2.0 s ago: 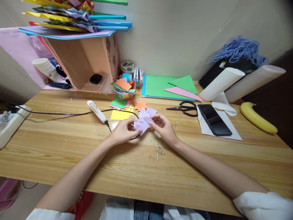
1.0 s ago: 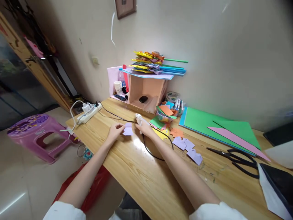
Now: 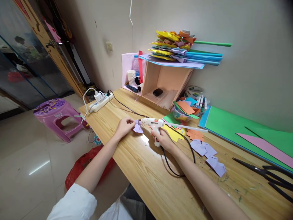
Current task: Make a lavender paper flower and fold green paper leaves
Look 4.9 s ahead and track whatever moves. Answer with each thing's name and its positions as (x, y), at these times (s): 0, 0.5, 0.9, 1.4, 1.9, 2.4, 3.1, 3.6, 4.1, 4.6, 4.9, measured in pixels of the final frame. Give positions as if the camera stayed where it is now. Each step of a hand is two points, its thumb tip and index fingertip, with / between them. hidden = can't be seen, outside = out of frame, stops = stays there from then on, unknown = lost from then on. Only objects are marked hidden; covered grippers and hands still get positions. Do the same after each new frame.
white hot glue gun: (153, 125) (153, 125) (153, 125) (153, 124) (154, 125) (154, 124) (156, 119) (158, 115) stops
folded lavender paper piece: (138, 127) (138, 127) (137, 126) (137, 127) (138, 127) (137, 126) (170, 143) (203, 145) (202, 151) stops
left hand: (136, 124)/(136, 124) (136, 124)/(136, 124) (136, 123)/(135, 123) (135, 123)/(135, 123) (136, 123)/(135, 124) (135, 122)/(134, 122) (170, 135)/(167, 135) (202, 139)/(195, 136) (201, 143)/(197, 141) (201, 149)/(196, 142) (203, 151)/(196, 143)

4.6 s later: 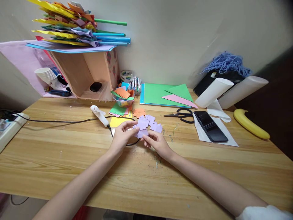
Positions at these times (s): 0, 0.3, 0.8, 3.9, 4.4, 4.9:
folded lavender paper piece: (141, 129) (142, 130) (143, 134) stops
right hand: (143, 136)/(142, 141) (145, 134)/(143, 134) (147, 132)/(149, 134) stops

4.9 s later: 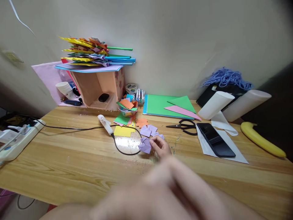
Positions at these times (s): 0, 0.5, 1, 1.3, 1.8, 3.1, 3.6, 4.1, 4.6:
folded lavender paper piece: (145, 145) (146, 144) (145, 142) (144, 141) (142, 136) (137, 133) stops
left hand: (125, 187)/(147, 174) (146, 140)/(143, 142) (145, 142)/(144, 143) (144, 140)/(143, 142) (141, 136)/(139, 140) (136, 132)/(133, 137) (136, 132)/(133, 136) (135, 132)/(132, 137) (135, 133)/(133, 139)
right hand: (150, 141)/(151, 145) (150, 140)/(150, 142) (147, 142)/(149, 145) (148, 141)/(147, 143) (148, 141)/(149, 144) (148, 144)/(146, 146) (151, 140)/(147, 144) (150, 142)/(147, 146) (148, 121)/(146, 127)

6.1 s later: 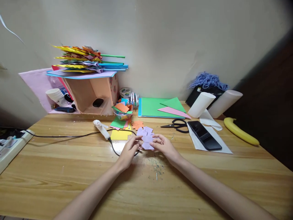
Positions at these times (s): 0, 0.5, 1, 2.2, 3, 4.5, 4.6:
folded lavender paper piece: (147, 142) (141, 139) (141, 139) (133, 140) (142, 145) (134, 146) (134, 146)
folded lavender paper piece: (142, 132) (142, 132) (142, 132) (147, 135) (148, 143) (146, 141) (150, 137)
left hand: (141, 144)/(144, 139) (141, 141)/(140, 144) (138, 138)/(139, 144) (133, 135)/(132, 142) (141, 143)/(141, 149) (146, 147)/(146, 149) (144, 146)/(145, 148)
right hand: (150, 143)/(152, 138) (140, 145)/(142, 143) (136, 146)/(138, 148) (148, 137)/(147, 138) (148, 147)/(152, 152) (150, 142)/(153, 150) (153, 139)/(155, 147)

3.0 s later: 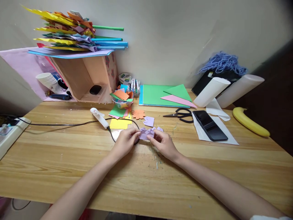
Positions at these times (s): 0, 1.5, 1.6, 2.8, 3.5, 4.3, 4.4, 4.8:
folded lavender paper piece: (142, 134) (134, 135) stops
folded lavender paper piece: (149, 133) (146, 130) (151, 126) (156, 119) stops
left hand: (141, 132)/(141, 138) (147, 137)/(147, 139) (145, 135)/(145, 138) (118, 83)/(121, 82) (118, 83)/(120, 87) (124, 81)/(122, 85) (125, 81)/(123, 85) (120, 86)/(122, 85)
right hand: (148, 137)/(153, 142) (151, 132)/(153, 140) (155, 128)/(156, 137) (160, 122)/(159, 130) stops

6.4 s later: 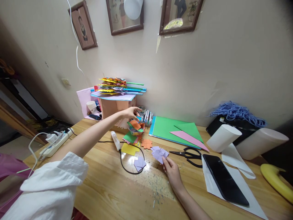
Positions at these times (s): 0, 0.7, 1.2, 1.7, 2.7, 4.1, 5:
folded lavender paper piece: (140, 163) (140, 163) (140, 163) (140, 163) (141, 161) (149, 173) (149, 165)
folded lavender paper piece: (160, 155) (159, 154) (160, 155) (160, 155) (158, 155) (151, 167) (157, 155)
left hand: (139, 122)/(143, 112) (134, 128)/(137, 121) (135, 127)/(138, 122) (134, 121)/(137, 114) (141, 165)/(138, 157) (152, 170)/(153, 175) (152, 165)/(152, 168)
right hand: (162, 158)/(162, 165) (162, 158)/(162, 165) (162, 158)/(163, 166) (162, 158)/(163, 166) (161, 158)/(161, 157) (152, 171)/(151, 161) (160, 159)/(161, 163)

